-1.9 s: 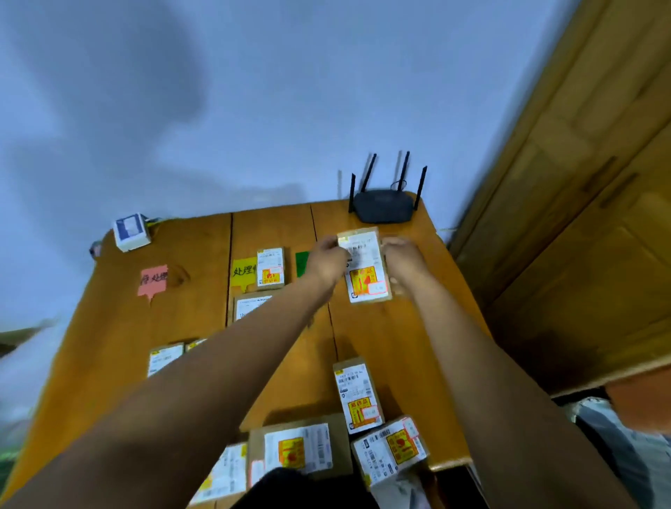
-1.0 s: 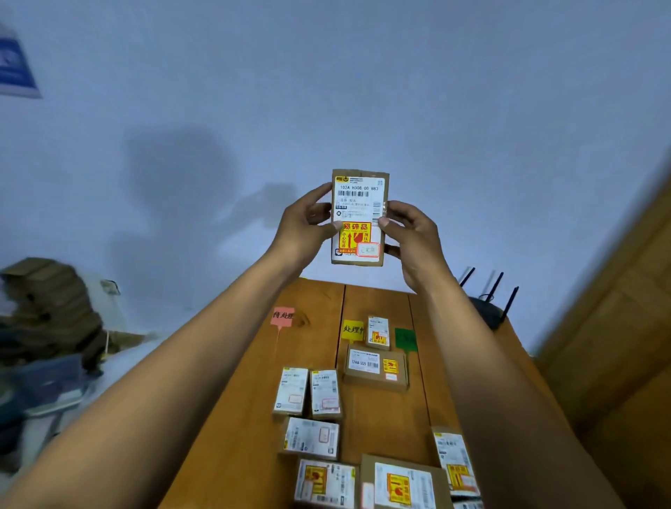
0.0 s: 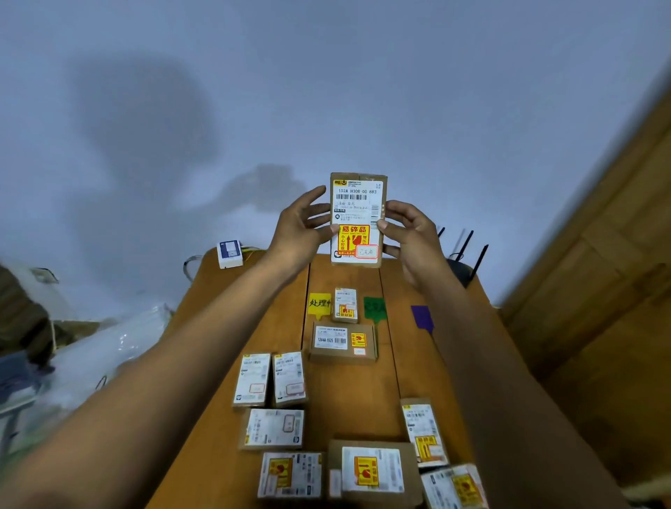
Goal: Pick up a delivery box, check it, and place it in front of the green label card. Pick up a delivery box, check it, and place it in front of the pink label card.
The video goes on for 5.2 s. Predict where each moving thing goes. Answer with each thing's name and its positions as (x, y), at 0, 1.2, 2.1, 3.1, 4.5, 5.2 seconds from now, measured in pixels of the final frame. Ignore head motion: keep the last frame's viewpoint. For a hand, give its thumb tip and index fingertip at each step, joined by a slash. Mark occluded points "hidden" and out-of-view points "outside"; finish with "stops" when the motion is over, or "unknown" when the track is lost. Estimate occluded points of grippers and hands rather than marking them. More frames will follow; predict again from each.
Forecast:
small box with white label and yellow fragile sticker: (358, 219) (402, 307) stops
small box with white label and yellow-red fragile sticker: (424, 432) (424, 432) (424, 432) (401, 256) (288, 113) (335, 140)
left hand: (337, 224)/(324, 187) (406, 318)/(406, 305) (404, 381)/(398, 385) (388, 248)/(390, 237) (287, 103)/(264, 40) (333, 134)/(317, 95)
right hand: (381, 222)/(384, 205) (414, 312)/(411, 306) (435, 378)/(440, 380) (424, 249)/(410, 224) (321, 105)/(329, 63) (365, 132)/(366, 107)

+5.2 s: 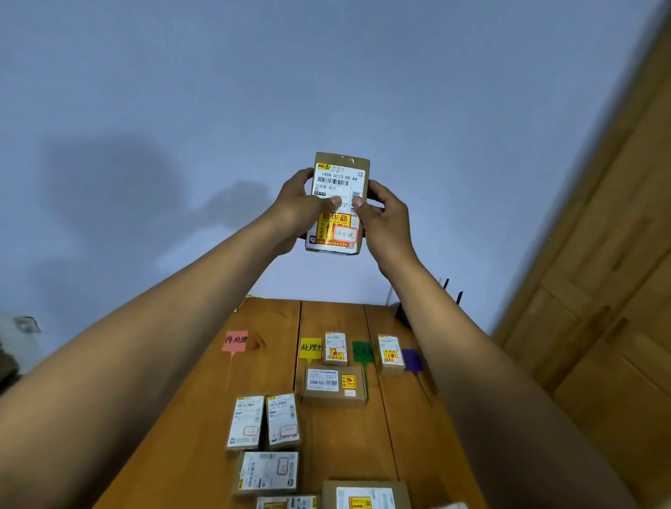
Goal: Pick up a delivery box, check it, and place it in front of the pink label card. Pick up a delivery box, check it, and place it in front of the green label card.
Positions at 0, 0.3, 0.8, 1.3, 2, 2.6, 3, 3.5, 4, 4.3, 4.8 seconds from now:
small box with white label and yellow-red fragile sticker: (338, 204) (294, 212) (268, 232) (270, 318) (271, 340) stops
small box with white label and red-bordered tag: (246, 422) (246, 422) (246, 422) (246, 422) (246, 422) (246, 422) (249, 422) (215, 355) (156, 230) (181, 150) (306, 83)
left hand: (336, 200)/(323, 173) (293, 208)/(280, 182) (264, 222)/(254, 212) (238, 338)/(233, 335) (247, 349)/(248, 354) (246, 374)/(239, 378) (241, 415)/(236, 422) (195, 359)/(207, 352) (121, 243)/(134, 218) (156, 159)/(152, 131) (283, 98)/(271, 64)
right hand: (359, 198)/(358, 182) (315, 206)/(320, 188) (285, 226)/(292, 218) (279, 310)/(281, 310) (281, 334)/(283, 332) (279, 346)/(274, 346) (263, 400)/(259, 405) (236, 350)/(236, 340) (196, 236)/(188, 209) (238, 180)/(222, 129) (345, 117)/(350, 64)

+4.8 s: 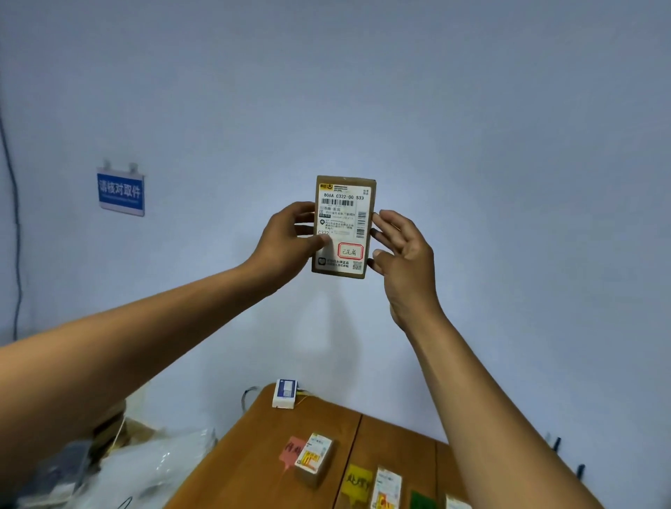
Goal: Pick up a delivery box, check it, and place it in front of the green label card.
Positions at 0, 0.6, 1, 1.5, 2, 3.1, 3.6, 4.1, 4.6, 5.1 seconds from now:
small box with white label and red-bordered tag: (343, 227) (366, 231) (358, 237) (376, 247) (419, 349) outside outside outside outside outside
left hand: (324, 237)/(320, 211) (346, 243)/(342, 212) (337, 253)/(333, 221) (354, 269)/(360, 240) (395, 357)/(402, 343) outside/(454, 501) outside outside outside outside
right hand: (377, 256)/(381, 214) (383, 248)/(390, 234) (375, 254)/(387, 238) (391, 265)/(403, 252) (435, 371)/(444, 358) outside outside outside outside outside

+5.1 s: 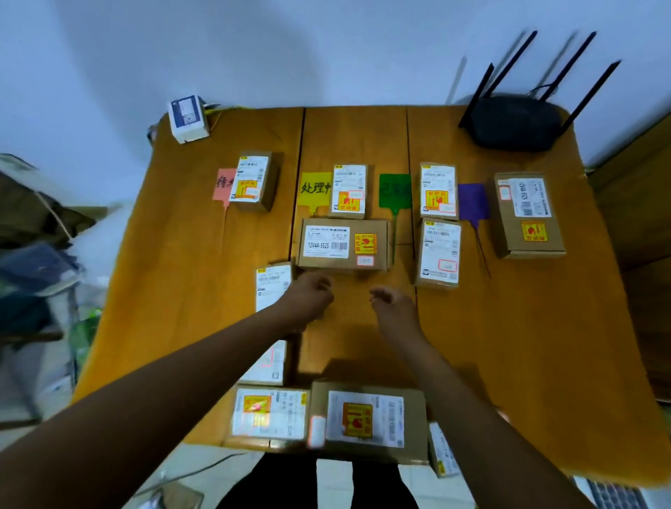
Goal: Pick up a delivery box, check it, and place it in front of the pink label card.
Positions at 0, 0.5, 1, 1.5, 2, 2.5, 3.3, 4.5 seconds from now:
small box with white label and red-bordered tag: (274, 287) (264, 297) (205, 181) hidden hidden hidden hidden (216, 252)
left hand: (329, 299)/(334, 294) (250, 288)/(259, 301) (192, 210)/(185, 180) unknown
right hand: (376, 298)/(370, 289) (275, 301)/(271, 296) (225, 213)/(214, 184) unknown

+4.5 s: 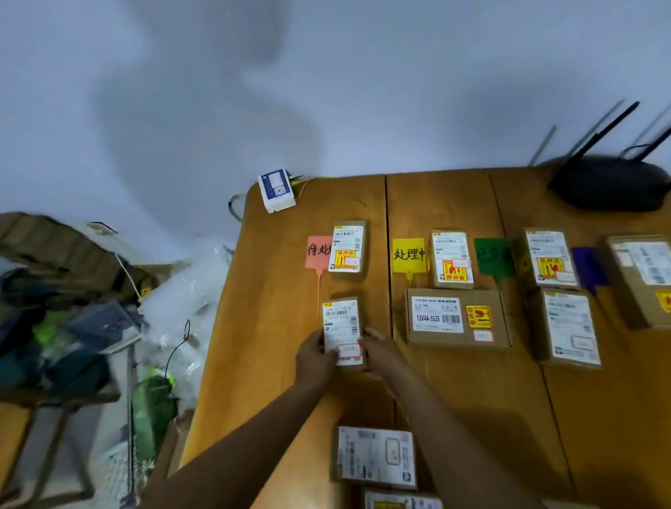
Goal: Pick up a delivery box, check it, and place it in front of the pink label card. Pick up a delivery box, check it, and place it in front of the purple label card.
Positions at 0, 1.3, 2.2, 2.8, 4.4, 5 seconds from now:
small box with white label and red-bordered tag: (343, 333) (341, 304) stops
small taped box with white label and red-bordered tag: (375, 457) (387, 390) outside (616, 41) outside outside
small box with barcode label and yellow fragile sticker: (403, 501) (403, 501) (403, 501) (403, 501) (403, 501) outside
left hand: (335, 351)/(335, 332) (344, 389)/(356, 368) (611, 27)/outside (599, 139)/outside outside outside/(406, 455)
right hand: (359, 340)/(362, 330) (409, 391)/(415, 383) outside outside outside outside/(426, 487)

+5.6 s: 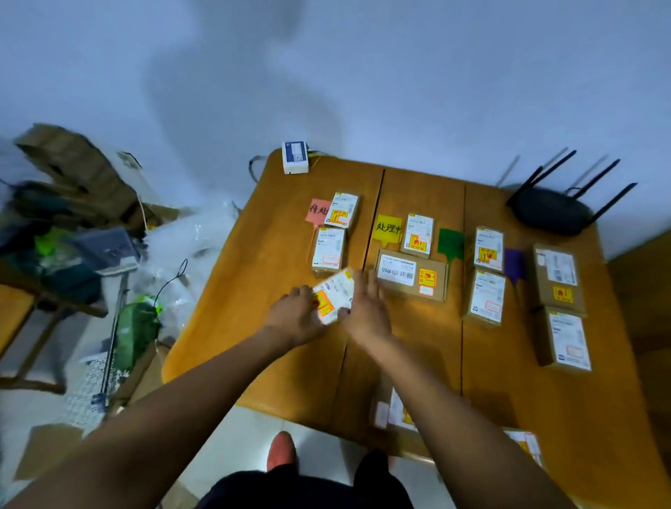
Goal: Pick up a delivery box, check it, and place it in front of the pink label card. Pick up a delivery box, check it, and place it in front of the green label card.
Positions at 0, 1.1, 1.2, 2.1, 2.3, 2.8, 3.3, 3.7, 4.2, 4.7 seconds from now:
small box with barcode label and yellow fragile sticker: (334, 296) (373, 24) (374, 27) (320, 251) (314, 301) (314, 291) (318, 301) stops
large flat cardboard box with yellow fragile sticker: (399, 411) (399, 411) (399, 411) (399, 411) (399, 411) (399, 411) (399, 411) (423, 413) (452, 277) (489, 84)
left hand: (328, 324)/(308, 299) (341, 58)/(339, 6) (340, 60)/(339, 9) (308, 250)/(310, 255) (302, 302)/(304, 308) (307, 286)/(311, 282) (371, 347)/(371, 347) (395, 385)/(394, 398) (428, 260)/(401, 245) (435, 147)/(438, 152)
right hand: (340, 309)/(359, 270) (407, 30)/outside (407, 33)/outside (335, 249)/(342, 251) (322, 305)/(325, 302) (331, 286)/(346, 284) (447, 331)/(445, 336) (463, 411)/(461, 416) (508, 249)/(501, 249) (521, 80)/(589, 16)

